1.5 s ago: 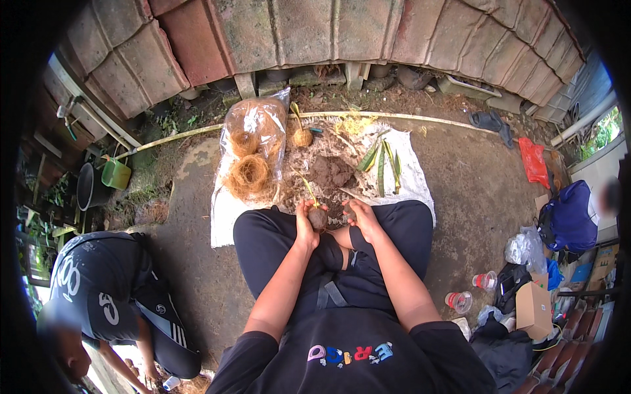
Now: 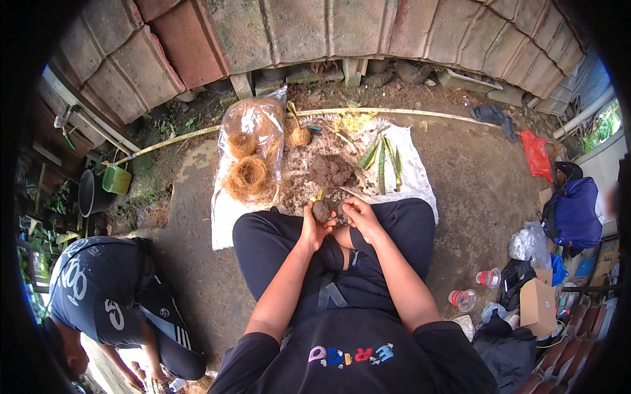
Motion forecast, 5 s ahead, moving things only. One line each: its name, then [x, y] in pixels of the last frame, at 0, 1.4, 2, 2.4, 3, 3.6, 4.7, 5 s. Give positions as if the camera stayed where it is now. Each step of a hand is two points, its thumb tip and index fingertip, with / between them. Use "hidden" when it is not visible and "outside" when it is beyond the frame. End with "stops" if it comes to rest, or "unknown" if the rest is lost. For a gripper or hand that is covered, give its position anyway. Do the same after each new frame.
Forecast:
soil ball with snake plant leaf: [321, 211] [333, 215] [332, 212] [334, 217] [335, 219] [343, 219] [324, 219] [324, 218]
left hand: [309, 202]/[328, 205] [331, 206]/[333, 209] [328, 208]/[330, 209] [337, 213]/[339, 216] [336, 213]/[337, 218] [354, 221]/[350, 218] [327, 214]/[333, 213] [317, 207]/[331, 211]
right hand: [343, 206]/[342, 205] [337, 209]/[336, 204] [330, 217]/[333, 212] [334, 223]/[342, 218] [342, 224]/[342, 222] [354, 218]/[351, 225] [353, 222]/[345, 213] [359, 216]/[355, 205]

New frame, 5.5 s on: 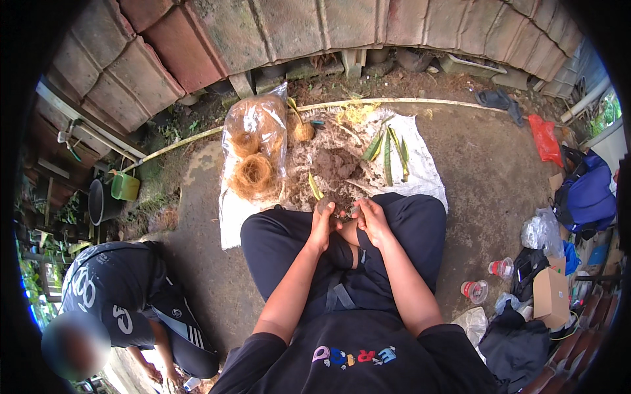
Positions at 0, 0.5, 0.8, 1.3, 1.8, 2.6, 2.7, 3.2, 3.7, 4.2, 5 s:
soil ball with snake plant leaf: [327, 207] [324, 207] [308, 196] [282, 185] [286, 184] [293, 181] stops
left hand: [332, 202]/[333, 202] [314, 196]/[324, 197] [303, 193]/[304, 192] [261, 181]/[282, 174] [265, 179]/[284, 174] [272, 174]/[290, 173] [273, 174]/[291, 172] [275, 174]/[291, 172] stops
right hand: [360, 202]/[355, 202] [366, 190]/[361, 189] [366, 178]/[362, 179] [354, 191]/[355, 189] [324, 209]/[334, 204] [341, 200]/[333, 195] [341, 198]/[332, 192] [337, 205]/[331, 189] [339, 215]/[334, 201] [342, 191]/[341, 187] [335, 191]/[335, 185]

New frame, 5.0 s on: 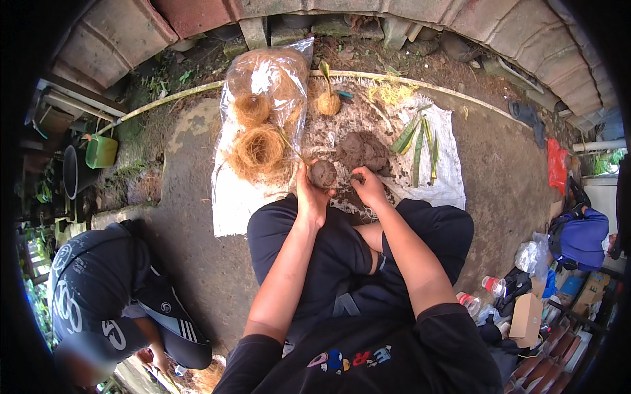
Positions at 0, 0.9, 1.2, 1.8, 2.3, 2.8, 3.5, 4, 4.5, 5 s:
right hand: [355, 181]/[356, 173] [360, 190]/[360, 179] [351, 202]/[346, 185] [351, 189]/[344, 177] [336, 189]/[334, 183] [340, 199]/[337, 195] [375, 177]/[373, 173] [365, 185]/[357, 180] [350, 183]/[347, 175] [346, 200]/[341, 189]

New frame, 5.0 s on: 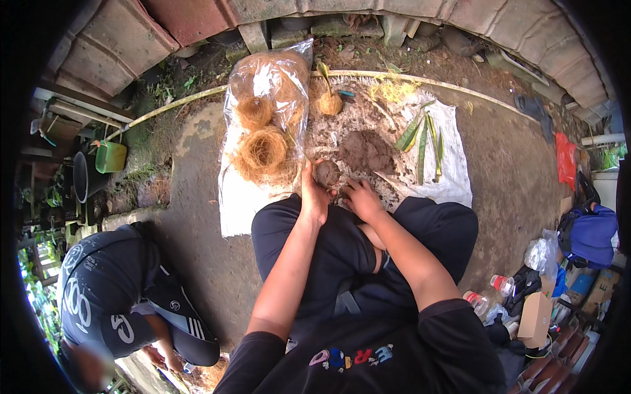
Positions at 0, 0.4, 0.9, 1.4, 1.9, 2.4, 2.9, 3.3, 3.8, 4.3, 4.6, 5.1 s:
soil ball with snake plant leaf: [326, 173] [325, 174] [326, 174] [324, 174] [320, 177] [374, 207] [333, 188] [357, 195] [358, 185] [351, 183] [354, 173] [346, 202]
left hand: [306, 162]/[324, 160] [306, 161]/[322, 160] [309, 161]/[326, 159] [307, 161]/[323, 161] [306, 164]/[318, 163] [378, 198]/[374, 192] [348, 194]/[342, 184] [368, 206]/[364, 190] [371, 185]/[367, 176] [354, 167]/[350, 162] [358, 157]/[354, 149] [348, 190]/[347, 179]
right hand: [351, 199]/[345, 188] [356, 203]/[350, 196] [378, 174]/[376, 169] [384, 176]/[375, 177] [388, 171]/[378, 167] [394, 168]/[379, 170] [397, 167]/[379, 168] [397, 172]/[374, 168] [384, 175]/[361, 179] [365, 185]/[358, 184] [380, 174]/[374, 172] [382, 178]/[378, 171]

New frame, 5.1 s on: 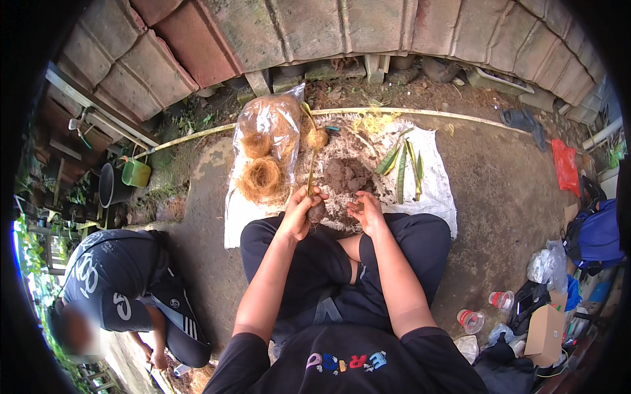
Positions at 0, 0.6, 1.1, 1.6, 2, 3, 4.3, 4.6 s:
soil ball with snake plant leaf: [315, 210] [290, 204] [318, 214] [320, 214] [322, 211] [327, 213] [317, 220] [321, 219]
left hand: [316, 199]/[316, 191] [289, 193]/[289, 184] [307, 197]/[319, 199] [313, 196]/[324, 199] [314, 195]/[324, 196] [314, 194]/[329, 200] [306, 212]/[315, 208] [310, 212]/[320, 207]
right hand: [359, 197]/[356, 192] [371, 192]/[368, 200] [360, 193]/[353, 197] [397, 186]/[394, 189] [385, 195]/[383, 193] [381, 192]/[373, 205] [348, 215]/[356, 217] [349, 218]/[356, 213]

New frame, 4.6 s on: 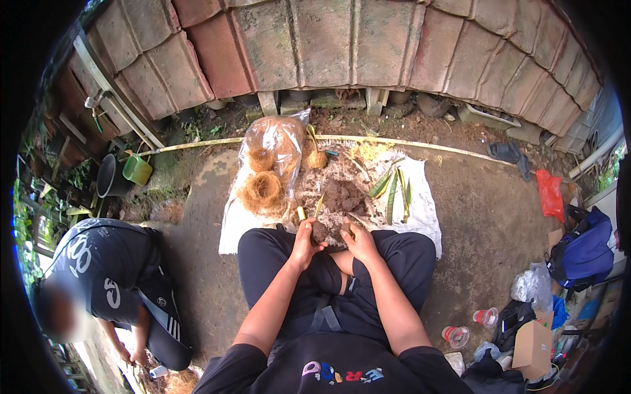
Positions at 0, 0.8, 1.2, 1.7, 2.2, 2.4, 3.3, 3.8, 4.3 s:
soil ball with snake plant leaf: [317, 231] [324, 229] [327, 228] [333, 226] [332, 235] [333, 235] [326, 234] [330, 234] [333, 237]
left hand: [308, 224]/[317, 221] [311, 215]/[333, 220] [317, 215]/[336, 221] [320, 218]/[333, 217] [333, 232]/[336, 226] [331, 234]/[332, 227] [321, 228]/[329, 226] [331, 240]/[326, 225] [334, 243]/[329, 228]
right hand: [343, 233]/[349, 230] [327, 242]/[326, 231] [326, 231]/[332, 220] [331, 232]/[340, 219] [336, 237]/[340, 222] [333, 238]/[336, 226] [333, 230]/[328, 224] [343, 229]/[334, 223] [337, 237]/[335, 232]

